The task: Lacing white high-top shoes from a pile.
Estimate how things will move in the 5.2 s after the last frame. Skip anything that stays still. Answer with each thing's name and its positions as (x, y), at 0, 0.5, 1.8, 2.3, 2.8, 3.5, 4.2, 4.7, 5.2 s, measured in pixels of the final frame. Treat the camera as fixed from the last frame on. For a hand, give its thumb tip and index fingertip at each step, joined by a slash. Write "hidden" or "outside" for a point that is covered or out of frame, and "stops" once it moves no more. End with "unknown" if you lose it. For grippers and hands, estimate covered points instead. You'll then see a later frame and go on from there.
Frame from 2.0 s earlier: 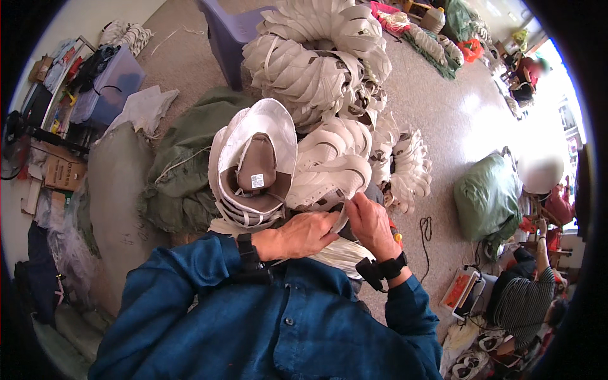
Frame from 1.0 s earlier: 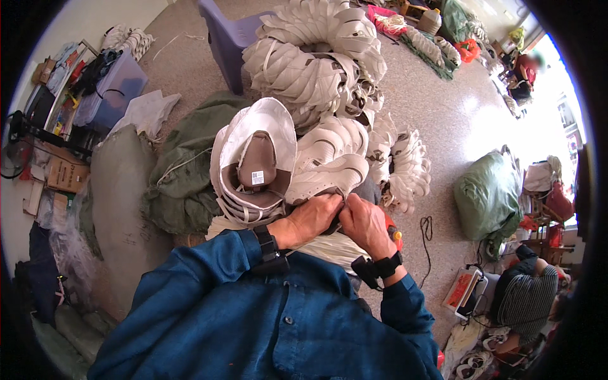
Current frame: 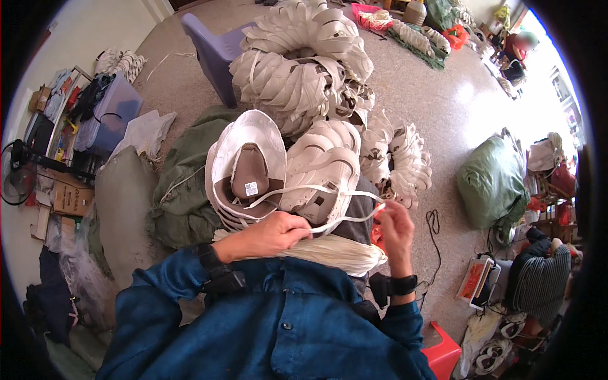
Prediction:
white high-top shoe upper: (321, 190) (321, 190) (327, 179) (318, 190) (316, 191) (314, 202) stops
flat white shoelace: (333, 193) (340, 226) (346, 194) (327, 187) (331, 195) (333, 198) (331, 197) (328, 194) (321, 194)
left hand: (308, 234)/(310, 238) (302, 227)/(298, 233) (325, 206)/(319, 205) (320, 168)/(317, 156) (326, 186)/(340, 168) (326, 198)/(334, 187) (329, 197)/(334, 189) (328, 190)/(339, 188) (331, 185)/(342, 185)
right hand: (389, 213)/(388, 200) (409, 224)/(410, 225) (331, 210)/(331, 202) (347, 196)/(343, 196) (342, 193)/(337, 197) (340, 204)/(336, 207) (334, 204)/(334, 208) (336, 202)/(338, 200) (329, 195)/(333, 188)

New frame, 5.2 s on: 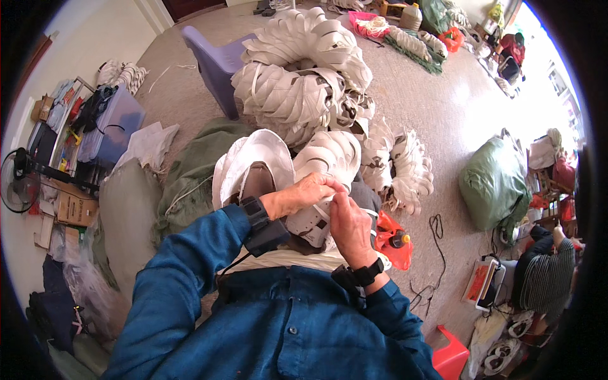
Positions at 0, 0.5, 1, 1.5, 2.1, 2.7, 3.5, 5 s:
white high-top shoe upper: (315, 211) (330, 207) (331, 203) (331, 203) (331, 203) (334, 202) (341, 199) (335, 203)
flat white shoelace: (326, 204) (342, 195) (348, 212) (356, 187) (365, 201) (357, 205) (351, 204) (336, 210)
left hand: (335, 196)/(346, 196) (325, 194)/(325, 182) (345, 219)/(340, 218) (296, 200)/(304, 197) (317, 197)/(312, 192) (333, 189)/(333, 190) (331, 190)/(329, 187) (323, 200)/(322, 196)
right hand: (334, 205)/(338, 198) (355, 171)/(356, 174) (335, 207)/(332, 195) (433, 160)/(422, 156) (449, 204)/(442, 199) (335, 215)/(333, 205) (323, 225)/(320, 215) (341, 253)/(344, 250)

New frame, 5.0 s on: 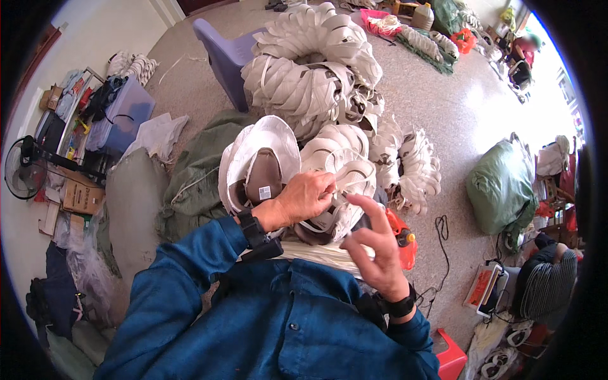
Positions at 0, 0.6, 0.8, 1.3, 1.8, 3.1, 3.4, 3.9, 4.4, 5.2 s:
white high-top shoe upper: (342, 195) (347, 193) (350, 193) (342, 181) (342, 181) (346, 198) (344, 198) (346, 202) (336, 199) (349, 191)
flat white shoelace: (342, 201) (361, 222) (366, 211) (336, 187) (317, 204) (348, 200) (348, 197) (351, 203) (339, 193) (292, 248)
left hand: (329, 192)/(329, 188) (337, 215)/(337, 205) (341, 209)/(340, 202) (307, 207)/(313, 201) (307, 207)/(315, 198) (363, 179)/(358, 180) (371, 154)/(374, 153) (371, 180)/(364, 183) (307, 179)/(305, 148) (344, 209)/(332, 175)
right hand: (345, 245)/(348, 241) (417, 240)/(403, 248) (422, 228)/(413, 227) (326, 199)/(327, 194) (326, 205)/(325, 204) (336, 224)/(335, 219) (334, 226)/(334, 221) (332, 227)/(333, 221) (338, 223)/(337, 218) (243, 350)/(229, 347)

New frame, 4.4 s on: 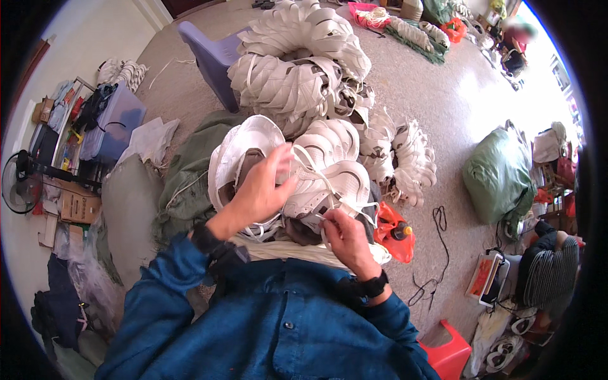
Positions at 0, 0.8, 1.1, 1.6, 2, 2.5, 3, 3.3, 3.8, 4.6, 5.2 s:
white high-top shoe upper: (326, 197) (339, 188) (332, 191) (320, 191) (332, 195) (316, 193) (316, 193) (316, 193) (316, 193) (316, 193) (322, 198)
flat white shoelace: (329, 190) (273, 253) (275, 232) (334, 196) (313, 223) (328, 202) (326, 210) (323, 207) (331, 208) (321, 214) (297, 237)
left hand: (294, 178)/(291, 146) (336, 206)/(322, 172) (333, 228)/(323, 181) (340, 246)/(337, 240) (285, 271)/(287, 286) (313, 261)/(309, 257) (331, 269)/(321, 262) (330, 267)/(320, 260) (333, 264)/(323, 257) (329, 267)/(320, 261) (261, 286)/(256, 306)
right hand: (329, 221)/(328, 216) (233, 355)/(219, 352) (280, 324)/(267, 317) (383, 189)/(382, 183) (357, 169)/(367, 177) (326, 262)/(319, 222) (364, 214)/(364, 204) (346, 223)/(346, 219) (370, 225)/(371, 220) (328, 173)/(331, 169) (341, 168)/(356, 167)

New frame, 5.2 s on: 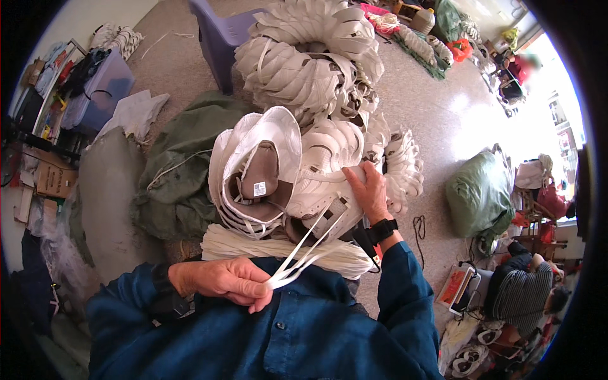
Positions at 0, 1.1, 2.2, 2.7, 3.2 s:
white high-top shoe upper: (326, 199) (327, 191) (330, 196) (331, 192) (332, 188)
flat white shoelace: (309, 242) (331, 255) (343, 265) (333, 260) (346, 225)
left hand: (270, 293)/(261, 312) (319, 343)/(319, 335) (358, 369)/(357, 356) (319, 353)/(315, 351) (336, 224)/(333, 210)
right hand: (344, 170)/(358, 172) (325, 233)/(345, 208) (349, 216)/(348, 204) (340, 231)/(327, 234) (356, 245)/(344, 246)

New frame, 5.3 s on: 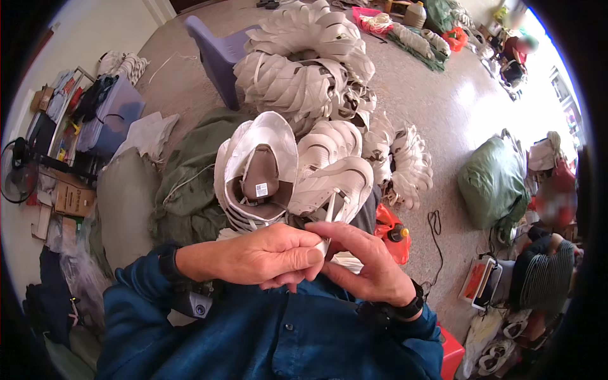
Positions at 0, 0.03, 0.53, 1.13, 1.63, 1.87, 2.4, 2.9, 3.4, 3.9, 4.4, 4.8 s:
flat white shoelace: (329, 223) (330, 220) (328, 205) (320, 206) (322, 207) (318, 209) (314, 215) (226, 190) (206, 221) (328, 183) (332, 182) (335, 184)
left hand: (323, 254)/(306, 279) (322, 253)/(305, 279) (284, 233)/(275, 250) (268, 234)/(273, 247) (262, 238)/(277, 243) (259, 238)/(276, 241) (252, 247)/(266, 246) (99, 196)/(100, 178) (24, 246)/(16, 222) (322, 211)/(321, 192) (328, 202)/(324, 189) (329, 202)/(324, 190)
right hand: (333, 261)/(321, 227) (331, 258)/(319, 229) (412, 159)/(404, 159) (415, 156)/(406, 152) (418, 158)/(409, 152) (419, 160)/(409, 154) (421, 165)/(412, 158) (394, 192)/(388, 184) (359, 203)/(356, 196) (343, 188)/(345, 186) (344, 189)/(347, 187) (348, 191)/(350, 190)

